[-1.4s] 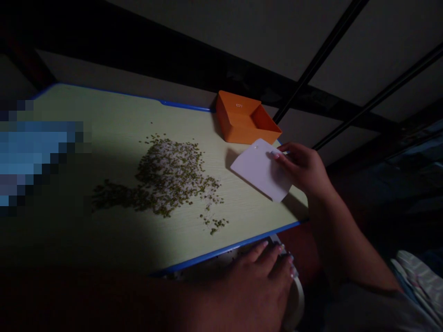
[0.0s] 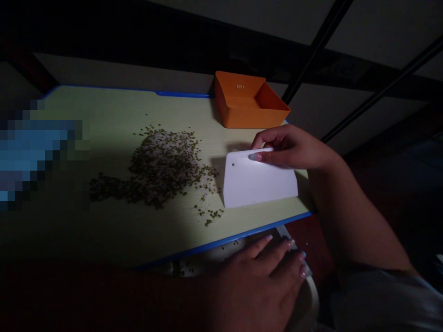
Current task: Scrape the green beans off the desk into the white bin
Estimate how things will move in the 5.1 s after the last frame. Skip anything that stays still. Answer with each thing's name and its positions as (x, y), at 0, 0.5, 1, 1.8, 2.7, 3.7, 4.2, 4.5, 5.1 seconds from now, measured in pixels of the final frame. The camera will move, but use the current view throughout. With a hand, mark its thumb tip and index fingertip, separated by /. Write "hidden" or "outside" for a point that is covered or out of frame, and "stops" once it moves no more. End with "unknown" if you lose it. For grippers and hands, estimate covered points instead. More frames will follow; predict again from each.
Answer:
white plastic scraper: (260, 179) (252, 177) (260, 186) (264, 181) (256, 195) (254, 193) (260, 184) (256, 186) (256, 177)
left hand: (302, 302)/(305, 272) (301, 303)/(306, 272) (304, 309)/(305, 272) (306, 322)/(305, 272) outside outside/(321, 301) outside/(318, 304) outside/(314, 301) outside/(314, 299)
right hand: (254, 160)/(256, 161) (251, 160)/(253, 161) (254, 168)/(256, 168) (259, 164)/(261, 163) (255, 178)/(259, 175) (253, 175)/(258, 173) (259, 168)/(268, 166) (255, 169)/(263, 169) (256, 161)/(263, 160)

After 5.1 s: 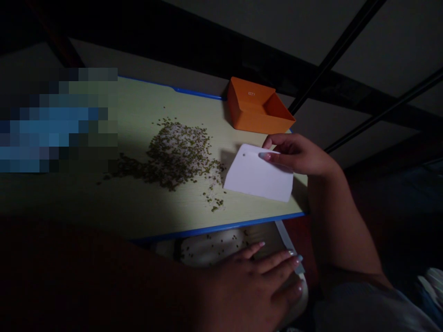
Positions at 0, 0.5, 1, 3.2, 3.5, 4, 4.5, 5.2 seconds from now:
white plastic scraper: (260, 173) (261, 175) (258, 181) (261, 223) (256, 231) (253, 225) (261, 222) (258, 219)
left hand: (291, 313)/(301, 285) (291, 309)/(301, 286) (291, 316)/(301, 284) (290, 326)/(296, 292) unknown
right hand: (263, 159)/(268, 160) (265, 161)/(269, 161) (260, 165)/(265, 166) (294, 274)/(274, 249) (286, 287)/(267, 260) (277, 272)/(262, 247) (286, 267)/(269, 245) (285, 266)/(267, 241)

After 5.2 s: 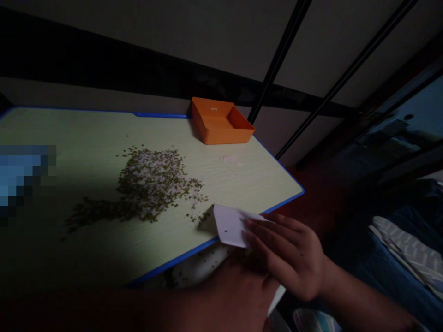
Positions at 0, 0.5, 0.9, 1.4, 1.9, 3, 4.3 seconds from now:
white plastic scraper: (239, 227) (238, 230) (237, 232) (238, 195) (233, 223) (254, 188) (231, 189)
right hand: (266, 260)/(250, 243) (268, 260)/(252, 247) (263, 262)/(248, 249) (255, 210)/(248, 204) (259, 246)/(246, 237) (264, 177)/(260, 174) (230, 175)/(229, 173)

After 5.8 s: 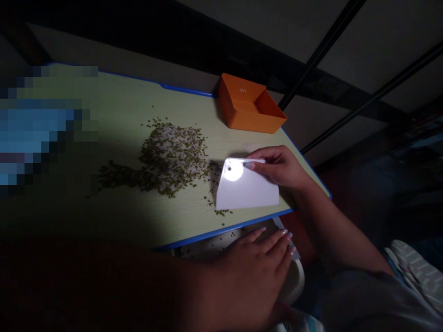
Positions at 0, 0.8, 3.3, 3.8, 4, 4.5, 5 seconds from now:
white plastic scraper: (248, 184) (240, 191) (238, 234) (224, 227) (233, 220) (248, 197) (255, 181)
right hand: (247, 167)/(243, 165) (239, 173)/(234, 170) (270, 290)/(246, 257) (249, 281)/(229, 248) (258, 269)/(237, 233) (263, 227)/(251, 206) (267, 202)/(257, 188)

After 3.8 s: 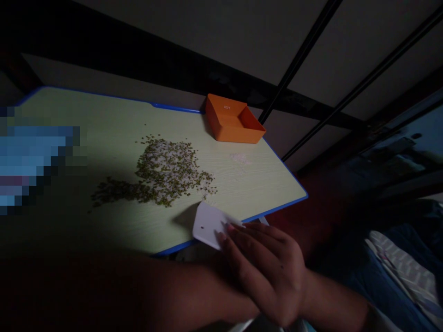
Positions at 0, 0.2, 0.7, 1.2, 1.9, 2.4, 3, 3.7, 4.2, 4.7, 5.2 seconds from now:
white plastic scraper: (217, 227) (225, 220) (236, 201) (242, 187) (256, 163) (251, 156) (247, 167) (245, 173) (251, 174) (246, 177) (239, 181)
right hand: (240, 268)/(222, 243) (246, 257)/(228, 230) (250, 225)/(239, 208) (252, 204)/(243, 192) (268, 171)/(264, 164) (255, 142)/(255, 145) (245, 151)/(246, 156) (242, 158)/(242, 161) (247, 160)/(248, 162) (244, 162)/(244, 166) (238, 167)/(240, 171)

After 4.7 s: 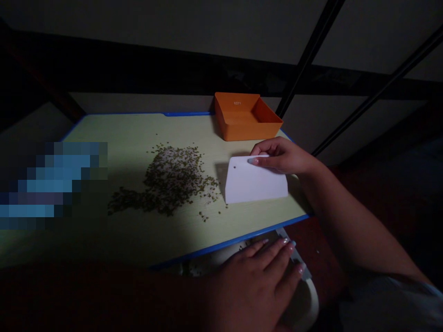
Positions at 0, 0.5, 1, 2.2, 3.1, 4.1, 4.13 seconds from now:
white plastic scraper: (255, 180) (246, 186) (237, 191) (233, 193) (223, 203) (266, 184) (273, 180)
left hand: outside/(300, 267) (299, 304)/(301, 269) (299, 306)/(302, 269) (297, 302)/(301, 268) outside/(333, 327) outside/(322, 307) outside/(320, 302)
right hand: (250, 163)/(252, 167) (241, 170)/(247, 174) (233, 175)/(238, 179) (228, 178)/(234, 180) (217, 186)/(222, 187) (278, 167)/(280, 169) (290, 165)/(291, 168)

